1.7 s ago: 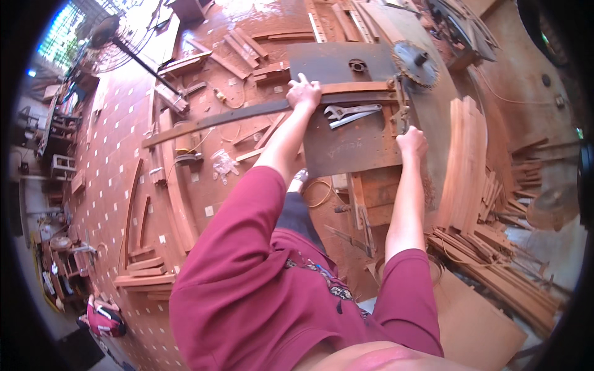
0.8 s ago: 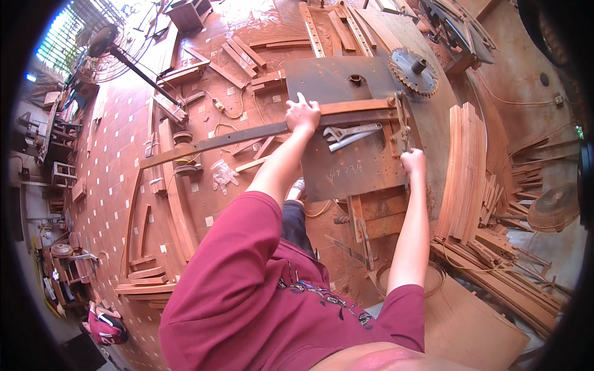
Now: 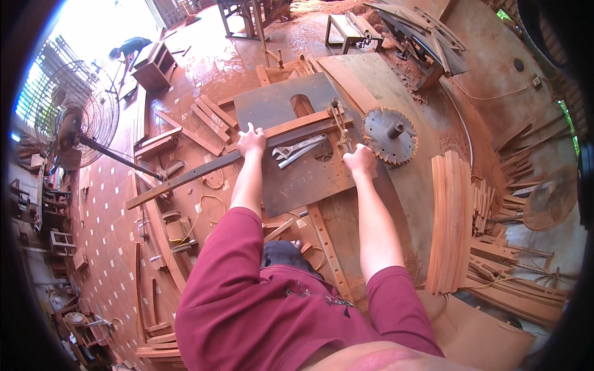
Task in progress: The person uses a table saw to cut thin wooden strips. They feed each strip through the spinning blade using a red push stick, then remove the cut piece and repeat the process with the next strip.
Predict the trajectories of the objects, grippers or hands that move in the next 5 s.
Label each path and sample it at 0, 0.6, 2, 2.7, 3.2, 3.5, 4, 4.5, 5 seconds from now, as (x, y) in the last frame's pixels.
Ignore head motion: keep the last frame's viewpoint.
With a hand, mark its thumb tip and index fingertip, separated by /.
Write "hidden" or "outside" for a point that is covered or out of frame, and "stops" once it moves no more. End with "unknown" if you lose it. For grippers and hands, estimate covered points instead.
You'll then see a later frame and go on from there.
short wooden strip: (297, 123) (293, 121) (335, 211) (335, 214) (310, 157) (302, 141) (294, 119) (299, 130) (320, 186)
metal sliding saw table with long fence: (297, 156) (297, 153) (329, 249) (332, 244) (309, 186) (304, 167) (295, 146) (302, 159) (322, 219)
toggle clamp with red handle: (345, 139) (342, 133) (385, 238) (386, 238) (361, 180) (352, 161) (339, 135) (348, 151) (375, 207)
left hand: (258, 130)/(248, 123) (256, 126)/(247, 120) (289, 221)/(274, 209) (290, 223)/(273, 209) (268, 164)/(254, 154) (262, 146)/(250, 138) (254, 124)/(242, 119) (261, 136)/(248, 129) (280, 193)/(263, 182)
right hand: (351, 156)/(355, 154) (346, 153)/(351, 143) (384, 256)/(385, 259) (387, 261)/(379, 260) (361, 200)/(359, 202) (354, 175)/(360, 178) (339, 148)/(347, 151) (353, 162)/(356, 170) (374, 220)/(377, 229)

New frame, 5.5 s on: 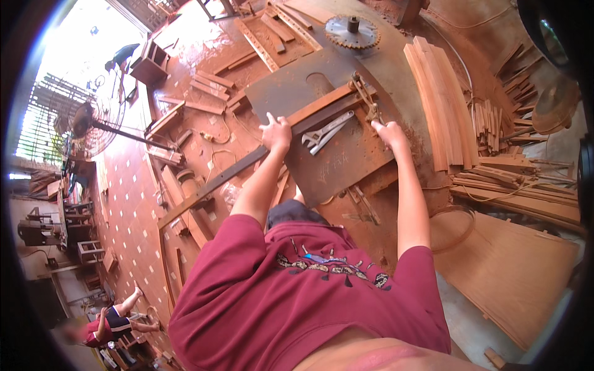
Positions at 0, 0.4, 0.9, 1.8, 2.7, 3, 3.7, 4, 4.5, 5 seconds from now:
short wooden strip: (319, 104) (318, 103) (292, 72) (269, 46) (280, 60) (304, 73) (318, 109) (321, 106) (300, 79) (279, 54)
metal sliding saw table with long fence: (325, 133) (323, 130) (298, 93) (274, 64) (288, 81) (308, 100) (326, 134) (327, 134) (309, 104) (286, 75)
toggle clamp with red handle: (373, 111) (372, 114) (343, 76) (312, 43) (329, 60) (351, 83) (380, 116) (379, 119) (352, 85) (323, 54)
left hand: (279, 117)/(265, 113) (277, 117)/(263, 112) (256, 83)/(246, 82) (238, 56)/(229, 57) (249, 69)/(243, 68) (282, 79)/(275, 73) (342, 101)/(335, 94) (317, 107)/(311, 104) (292, 79)/(289, 82) (274, 54)/(269, 59)
right hand: (374, 122)/(385, 136) (374, 126)/(381, 134) (344, 85)/(353, 94) (313, 50)/(323, 57) (333, 70)/(340, 76) (356, 97)/(363, 101) (383, 132)/(391, 135) (382, 134)/(386, 141) (354, 99)/(361, 106) (326, 64)/(332, 71)

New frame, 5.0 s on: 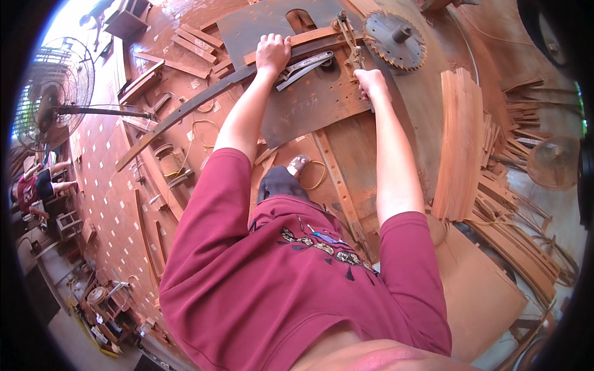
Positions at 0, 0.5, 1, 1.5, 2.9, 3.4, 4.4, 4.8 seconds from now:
short wooden strip: (295, 40) (282, 21) (282, 21) (304, 58) (325, 105) (301, 49) (292, 33) (316, 76)
metal sliding saw table with long fence: (302, 73) (290, 50) (291, 50) (312, 95) (332, 141) (306, 82) (298, 64) (320, 111)
toggle clamp with red handle: (355, 59) (338, 35) (340, 34) (366, 81) (388, 128) (361, 71) (351, 53) (379, 100)
left hand: (289, 39)/(280, 43) (276, 19)/(267, 24) (279, 20)/(267, 23) (299, 57)/(288, 59) (318, 106)/(311, 106) (290, 50)/(285, 52) (284, 34)/(277, 37) (310, 75)/(300, 77)
right hand: (356, 73)/(361, 85) (342, 47)/(346, 58) (343, 49)/(350, 55) (369, 97)/(374, 100) (387, 147)/(387, 155) (360, 85)/(363, 93) (351, 67)/(355, 75) (378, 115)/(380, 123)

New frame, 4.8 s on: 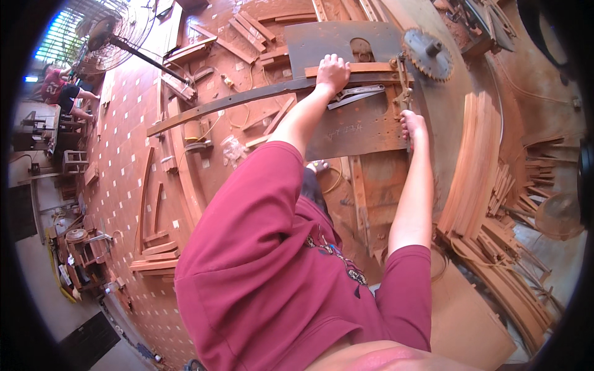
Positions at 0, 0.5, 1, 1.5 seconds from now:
short wooden strip: (354, 68) (365, 111) (362, 109) (351, 64)
metal sliding saw table with long fence: (351, 98) (361, 146) (357, 143) (351, 95)
toggle clamp with red handle: (405, 99) (416, 150) (415, 147) (403, 94)
left hand: (349, 65)/(339, 66) (360, 109)/(350, 106) (356, 107)/(346, 105) (344, 63)/(335, 64)
right hand: (402, 113)/(403, 121) (410, 162)/(411, 170) (409, 163)/(410, 166) (406, 109)/(410, 112)

